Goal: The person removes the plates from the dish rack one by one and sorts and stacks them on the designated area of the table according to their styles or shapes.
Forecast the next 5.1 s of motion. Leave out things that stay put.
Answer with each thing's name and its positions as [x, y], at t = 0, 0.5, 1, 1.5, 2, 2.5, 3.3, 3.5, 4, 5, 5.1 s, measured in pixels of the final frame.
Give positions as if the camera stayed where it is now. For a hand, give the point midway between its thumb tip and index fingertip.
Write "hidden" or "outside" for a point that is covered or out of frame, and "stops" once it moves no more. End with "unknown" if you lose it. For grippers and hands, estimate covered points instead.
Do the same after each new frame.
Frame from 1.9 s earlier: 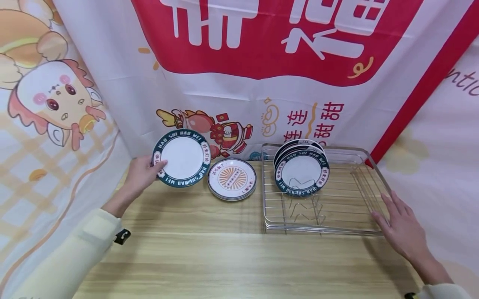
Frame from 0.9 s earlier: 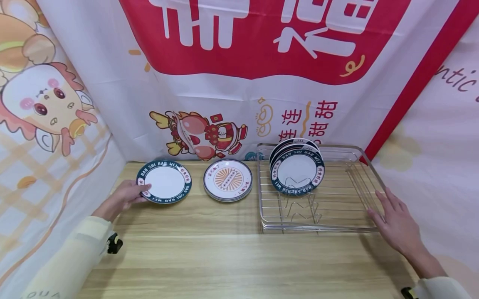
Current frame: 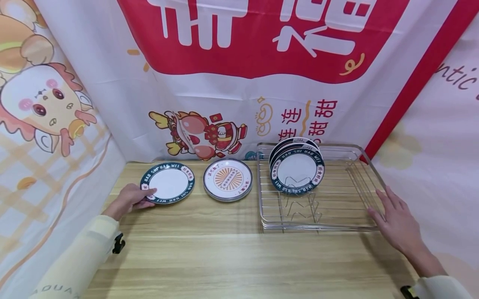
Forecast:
left hand: [150, 194] [150, 199] [147, 200] [138, 195] [164, 165] [211, 154] [272, 159] [276, 160] [281, 160] [279, 167] [279, 166]

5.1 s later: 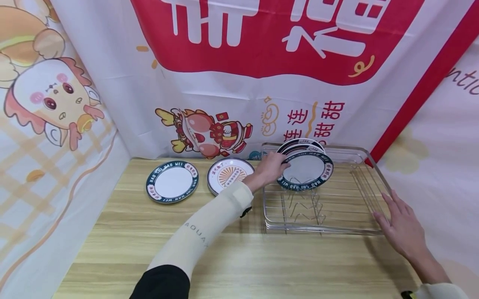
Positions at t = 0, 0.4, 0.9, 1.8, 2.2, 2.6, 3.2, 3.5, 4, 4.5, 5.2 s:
white plate with green lettered rim: [305, 170] [303, 165] [298, 155] [249, 149] [215, 154] [182, 158] [163, 173] [162, 178] [162, 182] [166, 182] [171, 182]
left hand: [284, 167] [281, 162] [275, 154] [225, 154] [191, 161] [160, 168] [145, 181] [143, 187] [145, 191] [149, 195] [149, 199]

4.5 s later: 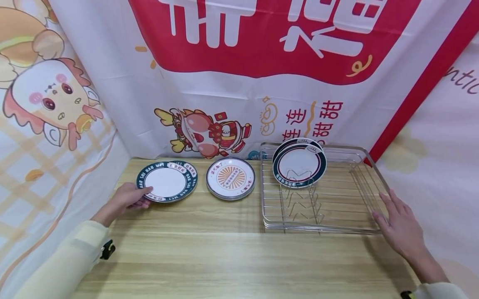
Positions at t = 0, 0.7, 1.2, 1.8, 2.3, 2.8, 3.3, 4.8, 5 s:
left hand: [148, 194] [148, 198] [150, 198] [141, 190] [157, 167] [196, 158] [233, 157] [286, 153] [284, 158]

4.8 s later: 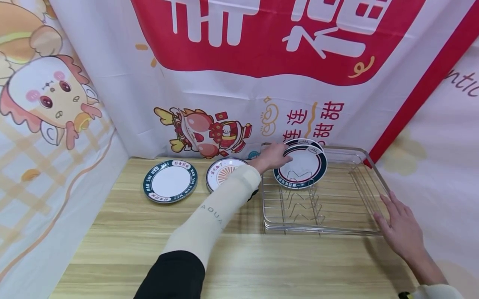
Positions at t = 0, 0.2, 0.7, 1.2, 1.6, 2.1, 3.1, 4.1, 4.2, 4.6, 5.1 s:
green-rimmed plate with red ring: [300, 166] [301, 166] [300, 165] [299, 156] [286, 146] [238, 149] [191, 218] [199, 233] stops
left hand: [287, 154] [285, 158] [284, 161] [281, 153] [266, 145] [219, 149] [174, 214] [175, 237] [175, 238] [172, 234] [195, 187]

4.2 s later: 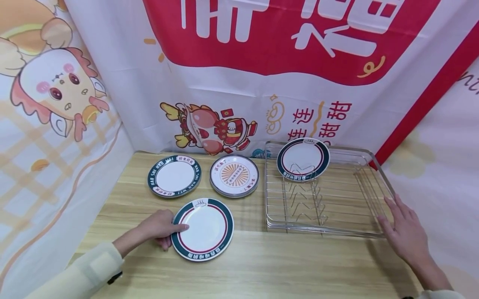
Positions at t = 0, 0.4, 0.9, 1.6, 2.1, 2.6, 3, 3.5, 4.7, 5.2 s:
green-rimmed plate with red ring: [303, 159] [303, 159] [303, 159] [303, 159] [303, 159] [303, 159] [303, 159] [303, 160] [287, 137] [273, 139]
left hand: [177, 232] [175, 228] [198, 183] [252, 141] [277, 141] [291, 144] [293, 147] [289, 150] [271, 131] [254, 134]

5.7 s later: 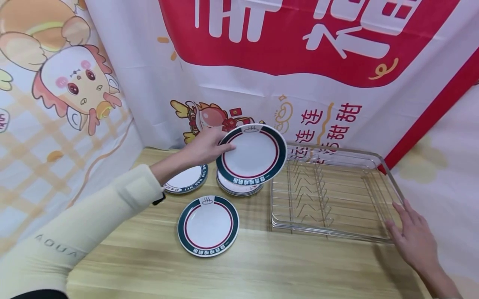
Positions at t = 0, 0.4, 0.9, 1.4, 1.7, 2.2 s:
green-rimmed plate with red ring: [251, 154] [216, 173] [199, 203] [200, 218] [200, 222] [201, 223]
left hand: [232, 148] [197, 167] [180, 199] [182, 211] [182, 217] [182, 221]

